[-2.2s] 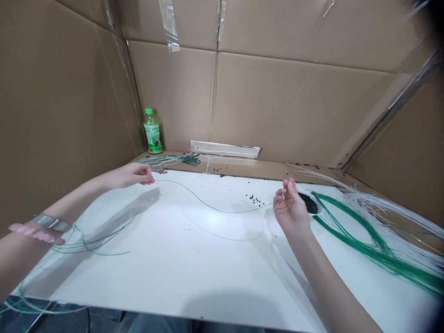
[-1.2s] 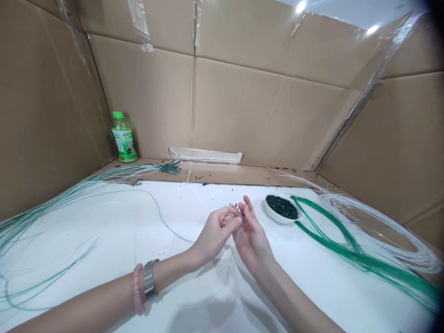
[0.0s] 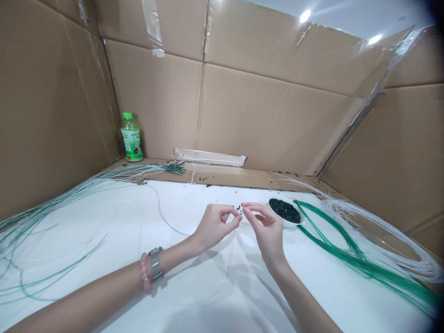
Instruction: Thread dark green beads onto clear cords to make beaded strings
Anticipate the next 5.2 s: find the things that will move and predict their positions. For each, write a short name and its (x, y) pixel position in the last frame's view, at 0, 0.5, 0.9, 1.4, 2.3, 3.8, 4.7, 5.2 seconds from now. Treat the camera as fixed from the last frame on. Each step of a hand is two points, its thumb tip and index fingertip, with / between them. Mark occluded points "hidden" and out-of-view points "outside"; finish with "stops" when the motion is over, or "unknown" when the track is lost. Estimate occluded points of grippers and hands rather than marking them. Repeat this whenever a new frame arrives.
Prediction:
green and clear cord pair: (185, 234) (187, 232) (189, 230) (189, 230) (189, 230) (174, 223) (180, 227) (182, 225)
left hand: (241, 217)/(238, 225) (241, 217)/(238, 225) (242, 217)/(241, 224) (244, 219)/(243, 227) (244, 219)/(243, 226) (203, 231)/(212, 216) (205, 239)/(205, 237) (212, 239)/(214, 239)
right hand: (244, 209)/(243, 212) (242, 208)/(239, 209) (244, 207)/(242, 211) (246, 206)/(244, 211) (246, 207)/(243, 212) (240, 211)/(241, 215) (221, 229)/(222, 235) (220, 240)/(218, 243)

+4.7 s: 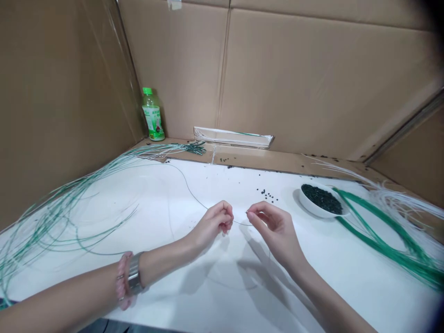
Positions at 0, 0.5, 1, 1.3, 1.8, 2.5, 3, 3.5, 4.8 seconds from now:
left hand: (230, 220)/(229, 218) (238, 222)/(240, 221) (238, 223)/(241, 224) (239, 225)/(241, 226) (238, 224)/(240, 224) (240, 225)/(241, 224) (240, 226)/(239, 227) (238, 222)/(237, 226) (236, 224)/(240, 231)
right hand: (249, 213)/(249, 219) (247, 223)/(245, 227) (246, 228)/(241, 229) (246, 230)/(240, 230) (245, 230)/(240, 232) (244, 231)/(240, 231) (242, 228)/(241, 235) (245, 226)/(243, 230) (242, 228)/(240, 229)

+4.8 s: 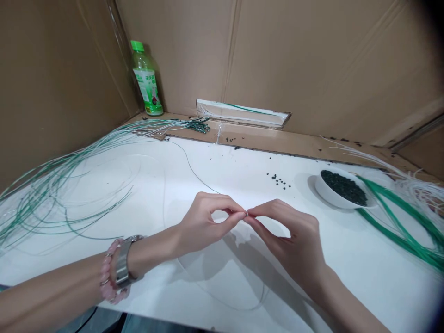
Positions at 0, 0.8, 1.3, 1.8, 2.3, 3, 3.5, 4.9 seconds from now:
green and clear cord pair: (210, 188) (204, 179) (248, 205) (252, 209) (204, 191) (207, 189) (202, 190) (194, 191)
dark green bead: hidden hidden hidden hidden (252, 201) (255, 215) (257, 214) (252, 212)
left hand: (245, 213)/(249, 221) (247, 206)/(244, 212) (261, 174)/(264, 167) (272, 172)/(270, 175) (259, 205)/(252, 200) (259, 221)/(253, 215) (256, 220)/(258, 215) (252, 214)/(254, 212)
right hand: (252, 219)/(249, 221) (252, 208)/(250, 213) (321, 176)/(320, 180) (309, 177)/(306, 182) (270, 208)/(270, 212) (263, 223)/(265, 228) (263, 225)/(262, 229) (259, 216)/(257, 216)

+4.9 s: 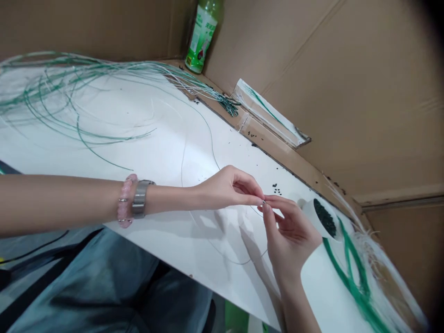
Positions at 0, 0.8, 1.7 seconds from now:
green and clear cord pair: (216, 162) (235, 162) (239, 162)
left hand: (262, 204)/(264, 204) (257, 201)/(257, 200) (255, 202)/(256, 198)

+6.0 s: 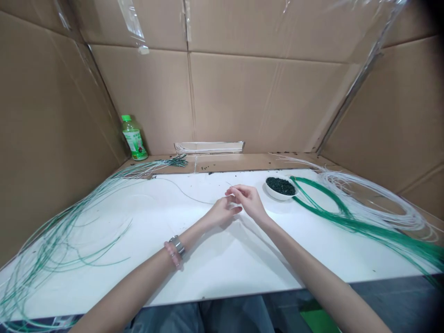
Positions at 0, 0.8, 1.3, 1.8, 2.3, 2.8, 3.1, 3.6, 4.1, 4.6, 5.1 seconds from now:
green and clear cord pair: (198, 201) (205, 203) (203, 221) (204, 222) (197, 232) (195, 235) (199, 233) (213, 220) (215, 221) (212, 221) (203, 226)
left hand: (243, 208)/(243, 202) (156, 204)/(140, 217) (227, 188)/(227, 186) (239, 190)/(239, 193) (237, 195)/(238, 200) (236, 195)/(236, 201) (239, 191)/(238, 198) (238, 191)/(238, 190) (235, 188)/(238, 191) (236, 186)/(237, 189) (218, 199)/(216, 199)
right hand: (230, 190)/(228, 196) (285, 183)/(286, 192) (251, 187)/(243, 196) (248, 193)/(241, 203) (243, 197)/(239, 208) (241, 197)/(238, 205) (241, 193)/(239, 196) (263, 181)/(261, 186) (262, 181)/(260, 186) (261, 182)/(259, 186) (233, 189)/(231, 192)

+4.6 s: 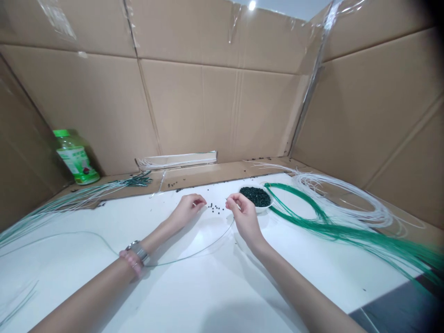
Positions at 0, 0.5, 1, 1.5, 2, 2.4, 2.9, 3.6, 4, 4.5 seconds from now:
green and clear cord pair: (165, 264) (140, 281) (127, 300) (133, 300) (135, 304) (133, 305) (132, 307) (120, 319) (118, 325) (114, 329)
left hand: (206, 204)/(207, 207) (169, 231)/(172, 229) (166, 240)/(170, 241) (168, 243)/(171, 247) (169, 242)/(171, 248) (171, 242)/(172, 246) (171, 242)/(174, 248) (173, 244)/(176, 252) (173, 244)/(173, 248) (172, 246)/(174, 247)
right hand: (229, 198)/(228, 203) (189, 214)/(187, 218) (181, 241)/(175, 246) (180, 245)/(174, 248) (181, 245)/(173, 248) (181, 245)/(173, 248) (181, 245)/(172, 250) (176, 242)/(174, 250) (177, 244)/(173, 253) (174, 244)/(174, 255)

